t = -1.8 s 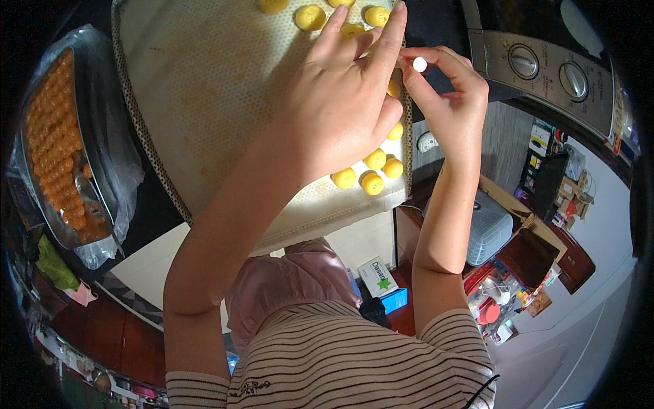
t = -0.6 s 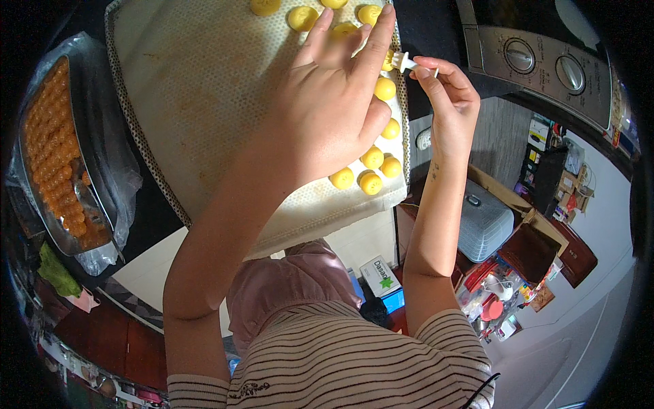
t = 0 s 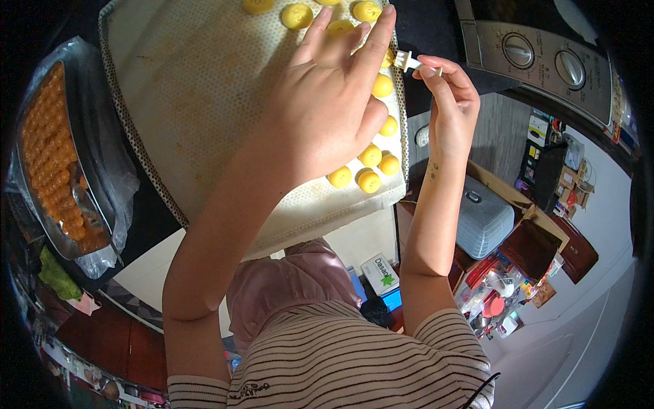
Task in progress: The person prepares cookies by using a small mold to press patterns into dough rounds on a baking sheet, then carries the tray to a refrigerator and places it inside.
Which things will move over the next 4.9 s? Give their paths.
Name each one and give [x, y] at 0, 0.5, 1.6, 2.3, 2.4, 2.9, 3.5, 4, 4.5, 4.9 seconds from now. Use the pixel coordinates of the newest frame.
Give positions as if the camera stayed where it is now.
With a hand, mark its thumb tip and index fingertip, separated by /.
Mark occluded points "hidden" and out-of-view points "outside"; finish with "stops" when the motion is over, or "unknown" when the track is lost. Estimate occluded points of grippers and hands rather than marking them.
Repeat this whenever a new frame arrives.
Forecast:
small white plunger cookie mold: [413, 63] [435, 75] [435, 123] [326, 234] [314, 241] [294, 236] [286, 235] [292, 227] [394, 173] [423, 98]
left hand: [380, 98]/[382, 5] [386, 104]/[413, 19] [371, 154]/[392, 114] [303, 224]/[287, 172] [292, 230]/[279, 178] [259, 225]/[255, 177] [232, 215]/[247, 176] [229, 204]/[243, 192] [214, 183]/[224, 198] [194, 160]/[196, 145]
right hand: [423, 71]/[422, 59] [452, 82]/[444, 70] [457, 128]/[446, 115] [335, 267]/[326, 214] [321, 278]/[308, 218] [291, 271]/[293, 230] [282, 263]/[286, 228] [286, 255]/[286, 206] [386, 181]/[386, 160] [416, 103]/[418, 92]

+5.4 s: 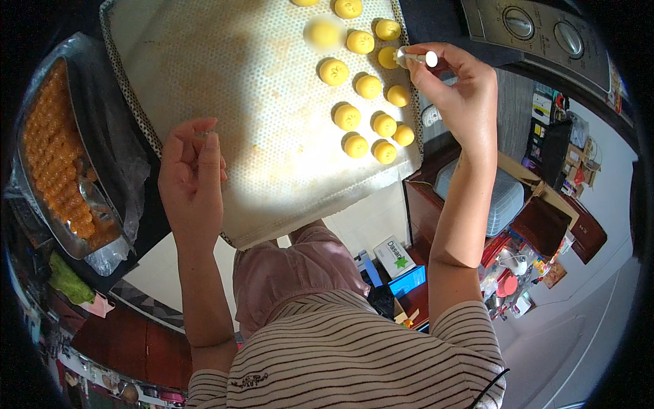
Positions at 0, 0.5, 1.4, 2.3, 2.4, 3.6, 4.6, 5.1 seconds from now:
small white plunger cookie mold: [416, 58] [409, 59] [419, 62] [420, 72] [418, 73] [420, 75] [414, 102] [414, 105]
right hand: [414, 66]/[412, 52] [406, 67]/[408, 53] [418, 69]/[415, 53] [416, 78]/[416, 66] [416, 78]/[414, 66] [423, 82]/[421, 69] [411, 113]/[414, 101] [412, 116]/[415, 101]

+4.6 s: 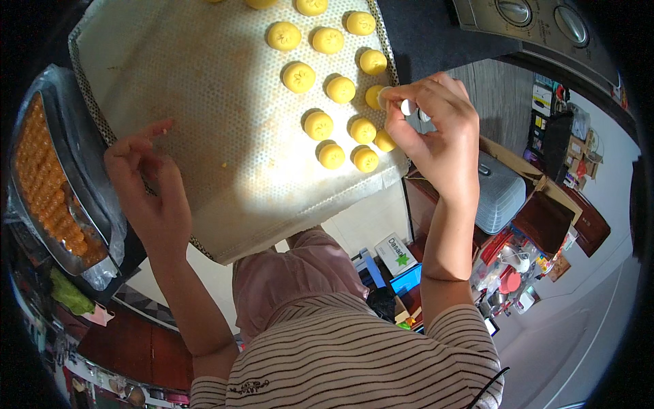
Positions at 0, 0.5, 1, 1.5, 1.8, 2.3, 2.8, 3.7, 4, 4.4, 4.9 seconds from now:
small white plunger cookie mold: [396, 102] [397, 105] [402, 111] stops
left hand: [161, 164]/[150, 145] [234, 158]/[227, 127] [365, 161]/[382, 104] [368, 163]/[389, 103] [366, 161]/[390, 100] [367, 164]/[390, 101] [367, 174]/[374, 125] [362, 170]/[389, 109] [360, 169]/[385, 120] [334, 125]/[344, 102] [367, 124]/[376, 95]
right hand: [394, 115]/[396, 101] [395, 117]/[398, 101] [395, 123]/[398, 101] [403, 121]/[404, 108] [402, 122]/[405, 108] [399, 125]/[403, 115] unknown

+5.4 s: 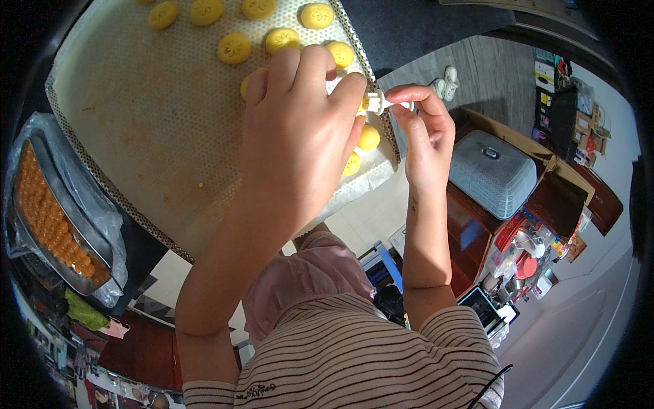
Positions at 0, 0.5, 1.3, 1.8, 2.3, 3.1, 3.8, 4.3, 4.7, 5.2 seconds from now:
small white plunger cookie mold: [385, 103] [401, 105] [417, 120] [420, 131] [415, 129] [419, 127] [432, 151] [425, 150] [440, 149] [423, 140]
left hand: [351, 122]/[356, 90] [349, 117]/[353, 92] [312, 122]/[308, 109] [174, 187]/[168, 182] [207, 167]/[196, 164] [168, 161]/[157, 153] unknown
right hand: [394, 111]/[389, 101] [416, 110]/[408, 98] [434, 123]/[426, 113] [440, 135]/[428, 122] [433, 128]/[423, 121] [438, 127]/[429, 121] [449, 158]/[442, 149] [433, 157]/[425, 150] [455, 156]/[445, 141] [420, 148]/[420, 135]

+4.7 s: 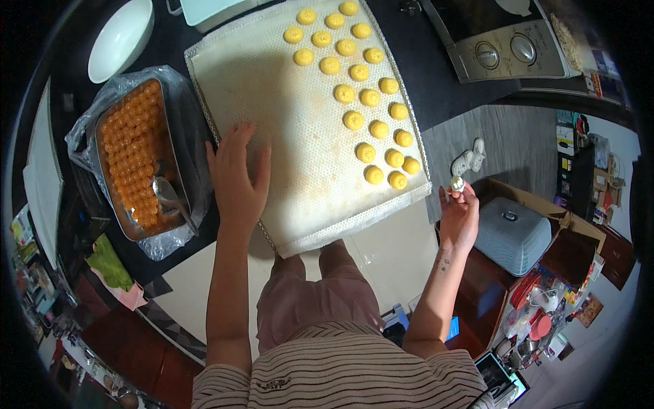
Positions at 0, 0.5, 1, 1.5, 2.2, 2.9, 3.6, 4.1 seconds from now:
small white plunger cookie mold: [458, 186] [444, 173] [425, 167] [422, 167] [422, 168] [425, 171] [425, 182] [421, 172]
left hand: [262, 151]/[253, 128] [253, 142]/[247, 116] [250, 142]/[241, 119] [249, 141]/[241, 118] [247, 141]/[240, 117] [244, 140]/[236, 118] [391, 198]/[419, 138] [392, 190]/[419, 132]
right hand: [469, 190]/[461, 180] [442, 178]/[442, 169] [428, 173]/[428, 164] [425, 171]/[425, 163] [425, 172]/[425, 164] [426, 176]/[425, 168] [423, 185]/[423, 173] [419, 178]/[419, 166]

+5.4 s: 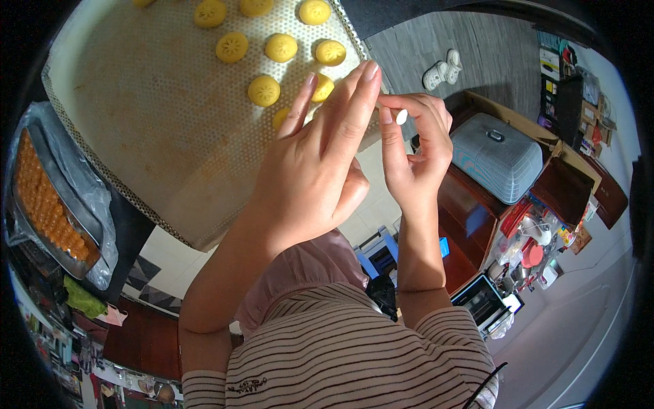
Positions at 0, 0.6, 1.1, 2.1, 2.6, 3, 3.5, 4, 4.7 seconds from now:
small white plunger cookie mold: [391, 111] [389, 108] [389, 116] [385, 111] [386, 116] [387, 115] [389, 124] [396, 124] [407, 130]
left hand: [341, 157]/[367, 62] [343, 161]/[368, 68] [346, 178]/[375, 90] [332, 172]/[334, 70] [333, 170]/[356, 77] [346, 172]/[369, 81] [336, 167]/[365, 75] [343, 172]/[361, 78] [365, 170]/[384, 77]
right hand: [380, 115]/[382, 104] [382, 115]/[385, 106] [381, 119]/[385, 108] [386, 121]/[387, 108] [388, 124]/[391, 113] [390, 126]/[390, 116] [389, 132]/[392, 125] [399, 134]/[401, 125] [411, 138]/[413, 129]

